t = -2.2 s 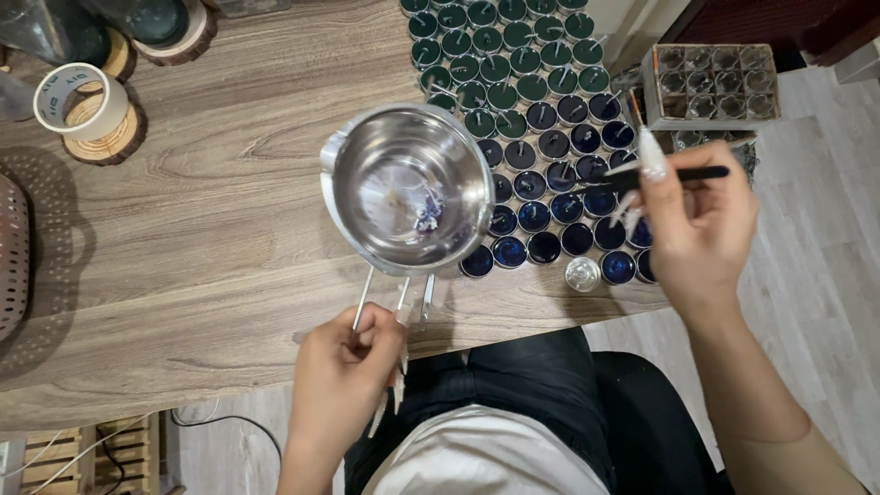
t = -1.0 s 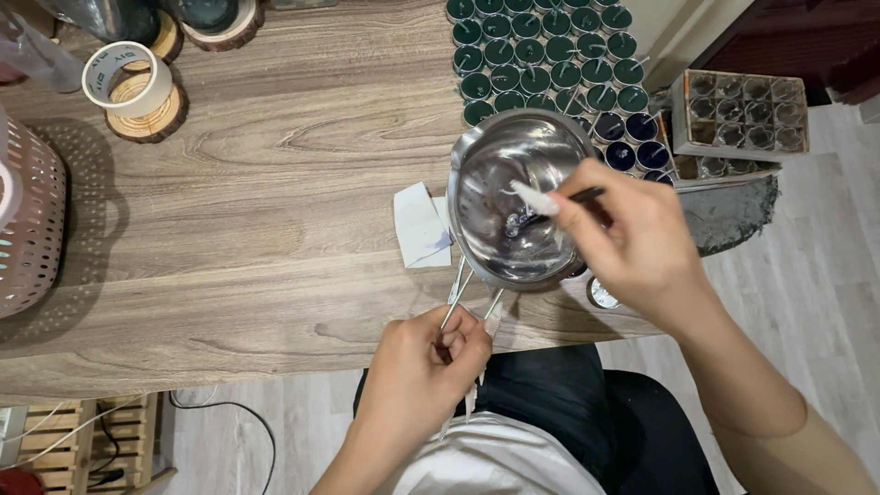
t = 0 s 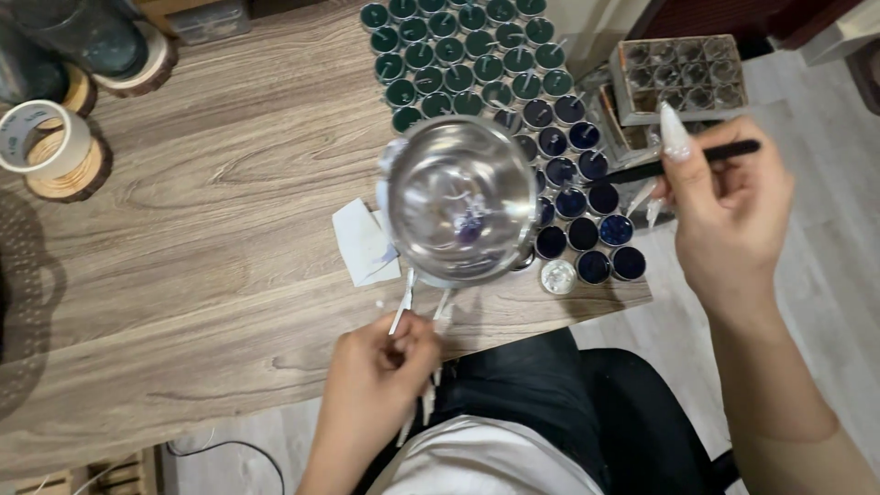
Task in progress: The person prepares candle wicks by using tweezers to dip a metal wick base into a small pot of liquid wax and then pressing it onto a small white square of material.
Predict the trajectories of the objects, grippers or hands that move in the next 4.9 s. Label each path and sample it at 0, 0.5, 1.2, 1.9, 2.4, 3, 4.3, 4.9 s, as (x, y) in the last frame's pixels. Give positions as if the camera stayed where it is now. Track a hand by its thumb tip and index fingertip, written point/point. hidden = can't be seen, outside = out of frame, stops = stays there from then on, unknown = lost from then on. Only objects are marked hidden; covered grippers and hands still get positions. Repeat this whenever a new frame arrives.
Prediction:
steel melting pot with wire handle: (458, 201) (402, 185) (407, 192) (427, 198) (449, 205) (444, 208) (457, 204) (412, 190)
black tweezers: (670, 165) (639, 188) (634, 190) (593, 187) (480, 170) (502, 178) (616, 177) (688, 190)
wick with metal base: (583, 186) (593, 197) (580, 203) hidden hidden hidden hidden (577, 200)
wick with metal base: hidden hidden hidden hidden hidden (457, 205) (522, 205) (610, 195)
left hand: (432, 341)/(434, 352) (395, 320)/(399, 343) (397, 326)/(400, 350) (414, 338)/(413, 353) (427, 351)/(424, 369) (425, 348)/(422, 369) (433, 344)/(431, 368) (400, 329)/(402, 347)
right hand: (678, 147)/(683, 159) (634, 177)/(639, 195) (628, 180)/(638, 191) (591, 166)/(601, 177) (463, 161)/(488, 166) (493, 164)/(508, 177) (621, 150)/(628, 172) (700, 172)/(698, 192)

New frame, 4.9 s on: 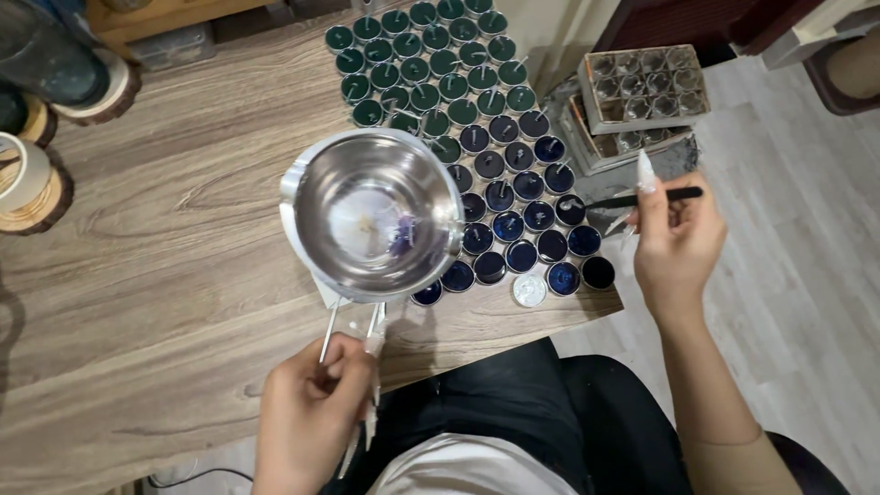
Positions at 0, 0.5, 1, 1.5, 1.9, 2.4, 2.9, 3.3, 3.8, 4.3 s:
steel melting pot with wire handle: (373, 214) (364, 213) (371, 218) (386, 230) (385, 235) (384, 231) (383, 234) (379, 232) (306, 266) (248, 293)
black tweezers: (641, 199) (634, 208) (653, 189) (429, 217) (415, 215) (408, 212) (404, 211) (420, 222) (322, 181) (228, 275)
left hand: (367, 356)/(370, 375) (366, 347)/(367, 375) (369, 360)/(370, 381) (376, 382)/(374, 403) (374, 388)/(375, 396) (377, 382)/(372, 407) (377, 383)/(371, 412) (375, 380)/(370, 408) (322, 409)/(327, 429) (282, 413)/(290, 428)
right hand: (650, 183)/(650, 201) (636, 189)/(641, 211) (671, 169)/(670, 175) (425, 230)/(420, 213) (418, 221)/(412, 205) (400, 216)/(414, 210) (388, 212)/(412, 208) (412, 220)/(421, 213) (292, 183)/(321, 177) (214, 280)/(223, 263)

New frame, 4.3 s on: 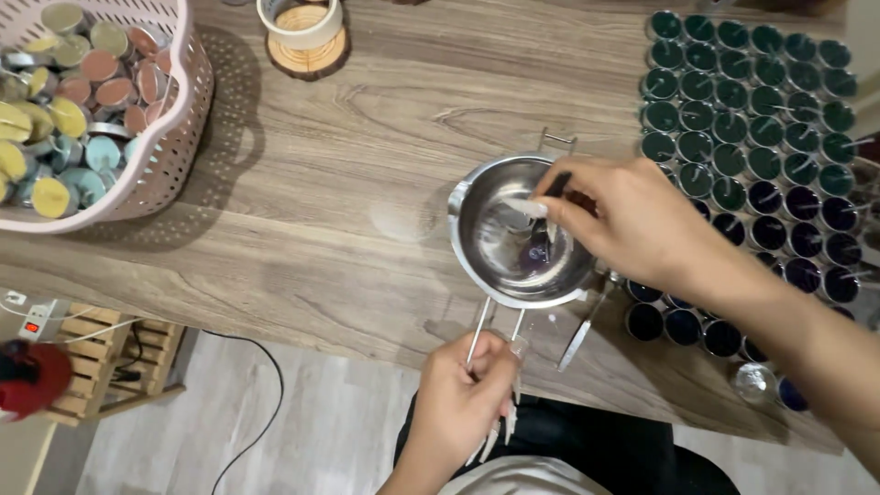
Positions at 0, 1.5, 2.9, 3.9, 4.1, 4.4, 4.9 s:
steel melting pot with wire handle: (527, 231) (550, 236) (551, 231) (557, 236) stops
black tweezers: (549, 210) (599, 224) (585, 250) (592, 249) (602, 246) (601, 254) (599, 259)
right hand: (541, 209)/(543, 195) (632, 222)/(596, 189) (605, 245)/(577, 212) (602, 245)/(575, 222) (619, 257)/(603, 238) (607, 264)/(572, 232) (615, 264)/(586, 241)

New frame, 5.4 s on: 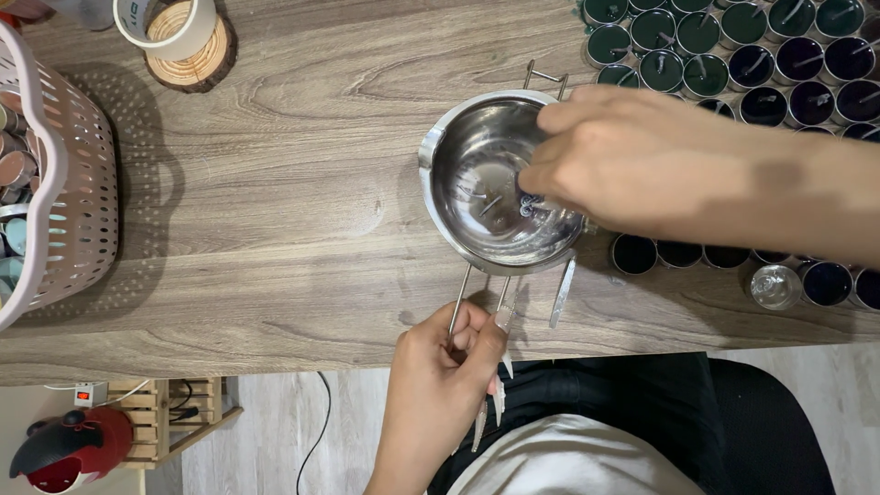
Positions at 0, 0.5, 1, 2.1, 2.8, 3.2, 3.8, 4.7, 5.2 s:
black tweezers: (561, 195) (512, 180) (518, 167) (539, 155) (503, 163) (524, 145) (538, 154) (517, 143) (606, 137)
right hand: (578, 198)/(552, 174) (505, 197)/(481, 173) (512, 190)/(504, 166) (547, 165)/(544, 146) (517, 175)/(493, 150) (531, 163)/(543, 135) (546, 164)/(548, 138) (522, 144)/(527, 128) (599, 157)/(599, 127)

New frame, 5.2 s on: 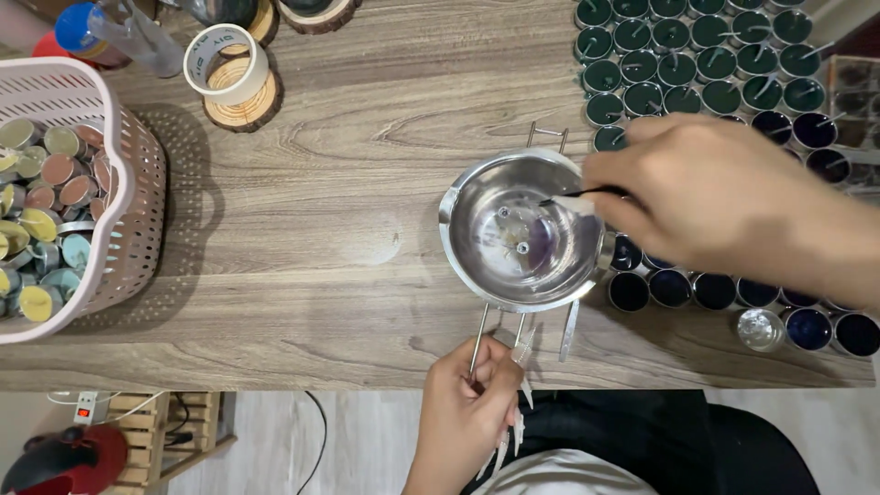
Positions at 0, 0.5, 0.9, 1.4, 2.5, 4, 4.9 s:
steel melting pot with wire handle: (523, 230) (443, 224) (415, 242) (437, 249) (451, 238) stops
black tweezers: (598, 191) (553, 177) (519, 178) (475, 226) (451, 216) (635, 266) (632, 269)
white stained paper square: hidden (528, 268) (528, 268) (528, 268) (528, 268) (572, 260) (565, 266)
wick with metal base: (503, 212) (503, 212) (503, 212) (503, 212) (418, 227) (584, 275) (584, 276)
left hand: (517, 362)/(515, 383) (458, 365)/(460, 384) (428, 375)/(432, 397) (457, 375)/(444, 363) (330, 322)/(271, 314) (568, 320)/(544, 290) (561, 315)/(546, 295)
right hand: (592, 207)/(592, 183) (559, 194)/(558, 174) (508, 200)/(516, 181) (477, 242)/(479, 219) (477, 212)/(439, 192) (641, 277)/(632, 264) (636, 279)/(632, 265)

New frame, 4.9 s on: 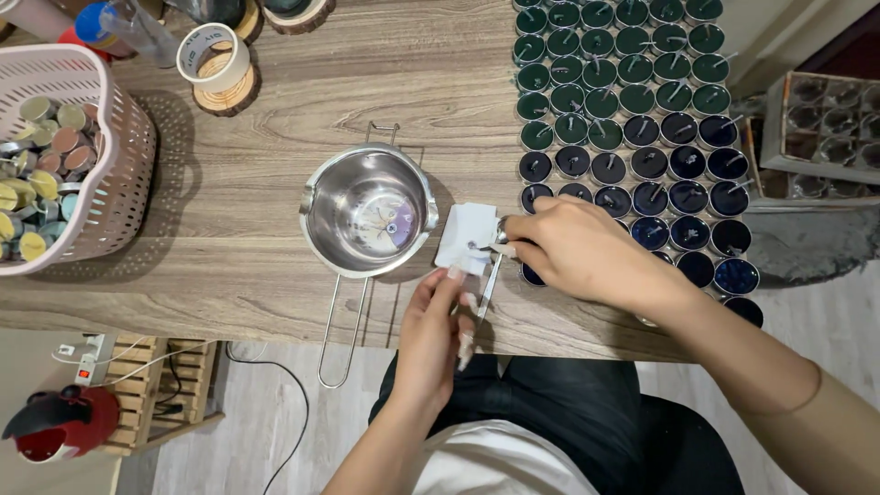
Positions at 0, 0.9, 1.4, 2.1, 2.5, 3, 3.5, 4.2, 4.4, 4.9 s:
black tweezers: (516, 242) (535, 241) (595, 273) (548, 294) (485, 316) (436, 348) (503, 301) (498, 279) (487, 288) (498, 290)
white stained paper square: (466, 239) (475, 232) (480, 258) (401, 306) (330, 326) (366, 309) (382, 267) (389, 265) (396, 275) (402, 266)
wick with metal base: (472, 245) (478, 236) (486, 241) (414, 296) (368, 308) hidden hidden hidden (390, 273) (406, 263)
left hand: (456, 279)/(456, 267) (467, 264)/(475, 267) (439, 291)/(457, 288) (358, 343)/(384, 319) (252, 362)/(314, 305) (348, 337)/(355, 300) (349, 298)/(378, 265) (355, 275)/(393, 227) (349, 282)/(406, 238) (368, 286)/(415, 242)
right hand: (516, 250)/(517, 240) (535, 253)/(541, 242) (605, 295)/(604, 265) (561, 324)/(561, 281) (500, 333)/(496, 297) (478, 390)/(451, 345) (515, 328)/(524, 293) (502, 303)/(516, 281) (504, 311)/(507, 287) (520, 320)/(521, 288)

